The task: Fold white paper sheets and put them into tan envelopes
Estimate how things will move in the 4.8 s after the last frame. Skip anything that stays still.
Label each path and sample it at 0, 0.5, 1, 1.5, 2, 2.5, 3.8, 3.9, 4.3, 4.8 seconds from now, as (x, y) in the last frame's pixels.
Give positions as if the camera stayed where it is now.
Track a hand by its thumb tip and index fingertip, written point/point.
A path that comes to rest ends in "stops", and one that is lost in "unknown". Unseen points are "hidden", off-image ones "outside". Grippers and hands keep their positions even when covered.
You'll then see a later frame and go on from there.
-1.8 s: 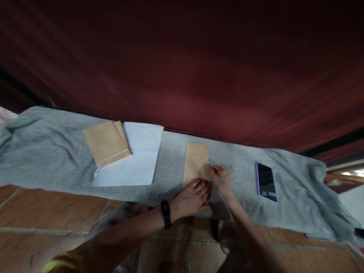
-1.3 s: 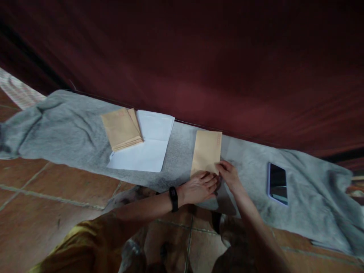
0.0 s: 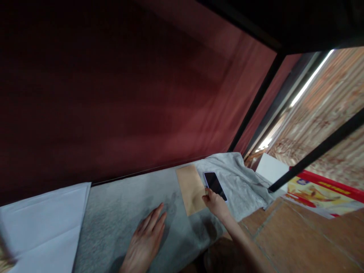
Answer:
white paper sheet: (43, 237) (43, 237) outside outside outside (111, 244) (137, 225) (138, 225) (137, 226) (136, 222)
left hand: (161, 226)/(167, 216) (158, 229)/(164, 218) (101, 224)/(94, 213) (72, 244)/(70, 243) (92, 234)/(96, 233) (160, 223)/(164, 224) (142, 234)/(137, 215) (141, 234)/(131, 218) (133, 229)/(125, 214) (139, 204)/(139, 190)
right hand: (206, 197)/(204, 191) (210, 199)/(211, 202) (196, 206)/(196, 201) (180, 210)/(180, 207) (173, 212)/(172, 210) (155, 213)/(152, 217) (149, 237)/(152, 214) (153, 233)/(157, 211) (158, 223)/(162, 204) (143, 202)/(145, 190)

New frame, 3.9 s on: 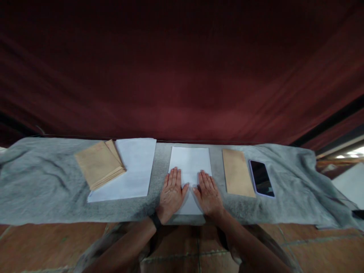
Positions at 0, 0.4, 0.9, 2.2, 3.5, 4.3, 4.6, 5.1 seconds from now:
left hand: (186, 184)/(180, 171) (181, 179)/(176, 167) (185, 164)/(185, 154) (182, 188)/(173, 173) (192, 179)/(191, 166) (180, 159)/(176, 150) (186, 166)/(186, 156) (172, 165)/(169, 157)
right hand: (194, 188)/(199, 174) (199, 183)/(203, 171) (188, 163)/(190, 155) (201, 193)/(206, 177) (199, 178)/(198, 167) (199, 159)/(204, 152) (190, 166)/(192, 157) (207, 166)/(211, 159)

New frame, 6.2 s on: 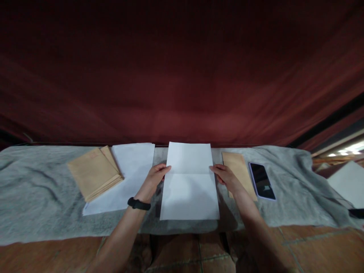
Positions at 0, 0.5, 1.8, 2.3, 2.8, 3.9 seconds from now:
white paper sheet: (190, 177) (194, 147) (192, 175) stops
left hand: (173, 167)/(170, 172) (166, 155)/(164, 156) (174, 182)/(172, 184) (174, 178)/(169, 181) (172, 179)/(169, 182) (185, 175)/(183, 164)
right hand: (210, 168)/(213, 173) (225, 152)/(223, 155) (209, 183)/(209, 182) (208, 178)/(211, 166) (208, 181)/(209, 168) (189, 173)/(189, 164)

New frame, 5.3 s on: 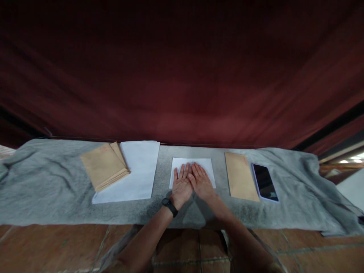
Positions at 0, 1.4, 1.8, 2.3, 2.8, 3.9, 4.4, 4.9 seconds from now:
white paper sheet: (192, 173) (194, 168) (200, 155) (195, 173) (192, 180) stops
left hand: (190, 179)/(193, 167) (179, 163)/(177, 155) (186, 161)/(184, 157) (182, 170)/(173, 156) (176, 174)/(173, 159) (186, 176)/(178, 165) (191, 184)/(191, 169) (189, 184)/(184, 171)
right hand: (191, 176)/(191, 166) (189, 183)/(188, 168) (209, 164)/(205, 165) (217, 169)/(218, 167) unknown

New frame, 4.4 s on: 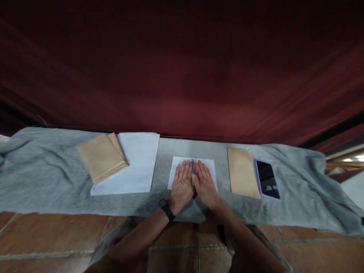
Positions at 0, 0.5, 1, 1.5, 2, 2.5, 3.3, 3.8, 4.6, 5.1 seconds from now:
white paper sheet: (193, 174) (193, 174) (192, 173) (193, 172) (193, 174) (195, 175) (205, 157) (194, 171) stops
left hand: (191, 179)/(192, 164) (190, 179)/(184, 165) (197, 185)/(195, 169) (198, 186)/(197, 172) (188, 172)/(186, 161) (183, 170)/(178, 159) (183, 161)/(177, 150) (186, 165)/(187, 162) (174, 171)/(180, 165) (183, 172)/(182, 172)
right hand: (195, 178)/(196, 164) (199, 180)/(204, 166) (204, 180)/(208, 167) (197, 180)/(194, 169) (198, 174)/(201, 162) (213, 171)/(215, 163) (226, 162)/(223, 165) (201, 192)/(194, 189) (208, 178)/(204, 178) (208, 176)/(206, 177)

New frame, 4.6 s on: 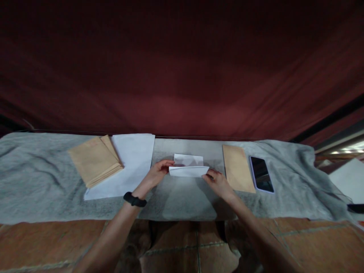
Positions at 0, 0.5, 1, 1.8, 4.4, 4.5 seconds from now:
left hand: (171, 170)/(176, 165) (179, 171)/(178, 171) (176, 171)/(173, 158) (195, 181)/(195, 169) unknown
right hand: (204, 176)/(200, 176) (204, 174)/(202, 175) (204, 174)/(204, 165) (202, 173)/(201, 167) (211, 178)/(211, 183) (212, 181)/(211, 186)

